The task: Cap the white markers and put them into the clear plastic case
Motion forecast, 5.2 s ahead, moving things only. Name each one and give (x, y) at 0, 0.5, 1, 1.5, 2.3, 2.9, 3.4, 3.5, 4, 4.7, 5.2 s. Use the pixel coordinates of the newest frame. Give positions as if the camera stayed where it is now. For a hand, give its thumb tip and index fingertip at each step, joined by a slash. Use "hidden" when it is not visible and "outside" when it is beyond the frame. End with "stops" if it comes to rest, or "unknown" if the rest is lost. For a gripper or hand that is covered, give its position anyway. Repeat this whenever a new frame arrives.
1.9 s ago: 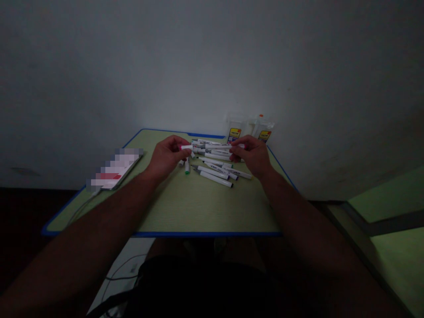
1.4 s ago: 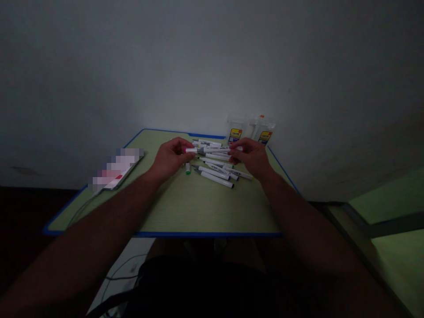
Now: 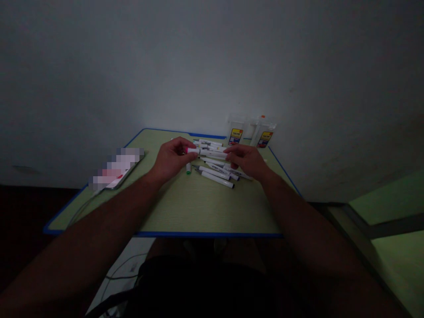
white cap with pink end: (192, 151) (200, 157) (190, 153) (193, 155) (186, 149) (185, 153) (185, 152) (185, 152) (186, 153) (188, 145) (187, 142)
left hand: (198, 156)/(194, 149) (207, 162)/(203, 156) (197, 157)/(195, 151) (198, 160)/(198, 155) (195, 153)/(196, 147) (199, 155)/(197, 152) (198, 155)/(196, 152) (198, 155)/(195, 152) (200, 155)/(198, 152) (195, 150)/(190, 144) (193, 148)/(189, 142)
right hand: (225, 155)/(223, 153) (226, 160)/(219, 159) (226, 152)/(229, 147) (216, 160)/(225, 154) (228, 150)/(225, 149) (224, 155)/(222, 152) (225, 156)/(223, 153) (225, 156)/(223, 154) (226, 153)/(224, 151) (229, 152)/(228, 148) (229, 150)/(227, 151)

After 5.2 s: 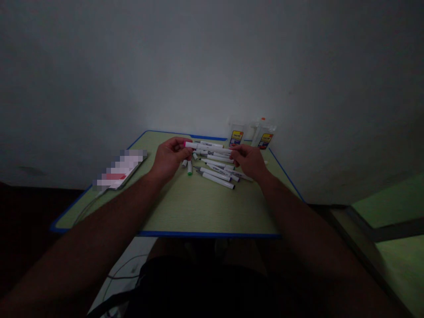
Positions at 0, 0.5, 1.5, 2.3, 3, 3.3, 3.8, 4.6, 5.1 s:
white marker with pink end: (214, 149) (207, 153) (188, 175) (199, 165) (210, 153) (211, 152) (212, 150) (217, 147) (266, 103)
white cap with pink end: (189, 144) (186, 142) (208, 157) (221, 156) (232, 150) (232, 149) (233, 148) (236, 146) (273, 120)
left hand: (195, 150)/(191, 144) (191, 141)/(183, 143) (203, 159)/(200, 158) (200, 159)/(199, 161) (190, 151)/(192, 151) (190, 152)/(191, 151) (189, 152)/(191, 148) (196, 156)/(192, 150) (192, 154)/(191, 150)
right hand: (230, 152)/(227, 152) (229, 153)/(229, 158) (216, 162)/(212, 155) (223, 158)/(224, 155) (231, 151)/(234, 149) (231, 151)/(233, 148) (232, 152)/(232, 146) (234, 146)/(235, 145) (274, 119)/(277, 119)

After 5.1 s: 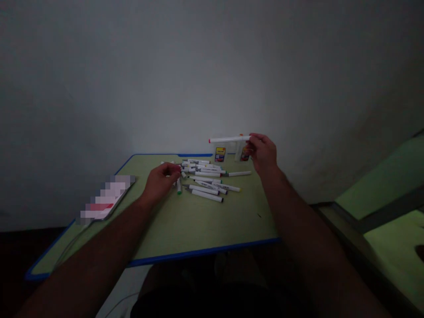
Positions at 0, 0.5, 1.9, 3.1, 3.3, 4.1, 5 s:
white marker with pink end: (227, 140) hidden (239, 146) (239, 153) stops
left hand: (181, 174)/(180, 170) (182, 174)/(181, 173) (181, 175)/(182, 175) (173, 171)/(175, 171) (164, 168)/(166, 168) (164, 173)/(168, 170) (166, 173)/(168, 170)

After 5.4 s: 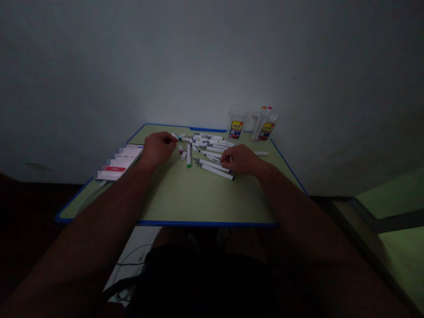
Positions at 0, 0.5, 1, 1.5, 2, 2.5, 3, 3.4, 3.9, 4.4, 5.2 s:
white marker with purple end: (214, 165) (213, 165) (213, 165) (213, 162) (215, 152) (217, 153) (217, 140) (226, 139) (225, 140) (225, 140) (220, 138)
white cap with purple end: (184, 155) (184, 155) (184, 155) (184, 155) (184, 155) (183, 154) (181, 154) (182, 150) (185, 145) (186, 146) (186, 141)
left hand: (174, 143)/(177, 142) (176, 144)/(177, 143) (177, 144)/(178, 145) (179, 148)/(181, 148) (183, 154)/(185, 149) (183, 158)/(186, 152) (180, 160)/(183, 154) (180, 155)/(184, 152) (181, 152)/(184, 147) (183, 150)/(186, 146) (185, 147)/(184, 140)
right hand: (225, 164)/(221, 164) (222, 169)/(222, 169) (220, 170)/(222, 167) (223, 165)/(224, 165) (224, 158)/(226, 157) (224, 157)/(226, 158) (222, 151)/(226, 154) (229, 144)/(235, 144) (228, 144)/(234, 144) (227, 144)/(232, 145) (225, 147)/(225, 145)

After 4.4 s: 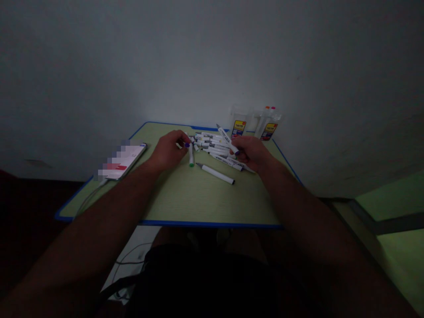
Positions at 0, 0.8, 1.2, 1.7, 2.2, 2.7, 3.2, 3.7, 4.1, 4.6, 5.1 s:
white marker with purple end: (228, 140) (223, 138) (223, 140) (221, 141) (220, 142) (220, 141) (222, 142) (230, 139) (231, 141) (230, 141) (227, 133)
white cap with purple end: (188, 145) (188, 140) (182, 139) (182, 138) (185, 140) (186, 140) (187, 139) (180, 138) (183, 139) (183, 139) (182, 135)
left hand: (185, 149)/(188, 145) (187, 146)/(187, 139) (188, 144)/(183, 136) (187, 143)/(182, 137) (190, 145)/(185, 138) (190, 144)/(186, 138) (190, 143)/(186, 138) (186, 143)/(185, 136) (186, 144)/(188, 138) (186, 143)/(188, 138) (188, 138)/(182, 134)
right hand: (229, 144)/(235, 145) (228, 147)/(228, 144) (230, 145)/(229, 144) (230, 146)/(229, 144) (230, 144)/(229, 142) (230, 144)/(228, 141) (227, 145)/(227, 140) (232, 139)/(228, 133) (231, 140)/(224, 135) (230, 140)/(225, 135) (234, 134)/(237, 130)

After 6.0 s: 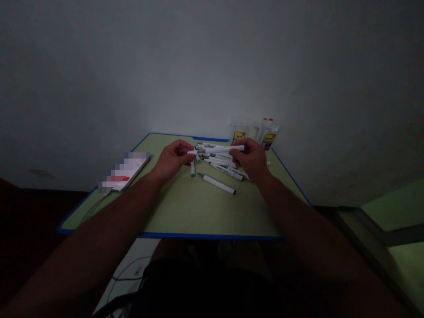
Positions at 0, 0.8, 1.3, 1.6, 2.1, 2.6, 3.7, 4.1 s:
white marker with purple end: (224, 149) (220, 151) (218, 150) (218, 150) (217, 152) (216, 152) (214, 156) (205, 155)
white cap with purple end: (191, 153) (194, 154) (193, 153) (192, 151) (191, 153) (190, 153) (193, 150) (188, 144)
left hand: (197, 157)/(192, 150) (198, 158)/(194, 152) (197, 155)/(194, 151) (196, 154)/(194, 151) (197, 155)/(191, 153) (197, 154)/(189, 152) (199, 154)/(194, 148) (194, 148)/(189, 143)
right hand: (229, 150)/(232, 146) (228, 151)/(227, 147) (229, 150)/(229, 146) (230, 147)/(231, 146) (229, 152)/(232, 150) (229, 154)/(231, 151) (226, 160)/(225, 155) (225, 159)/(223, 157)

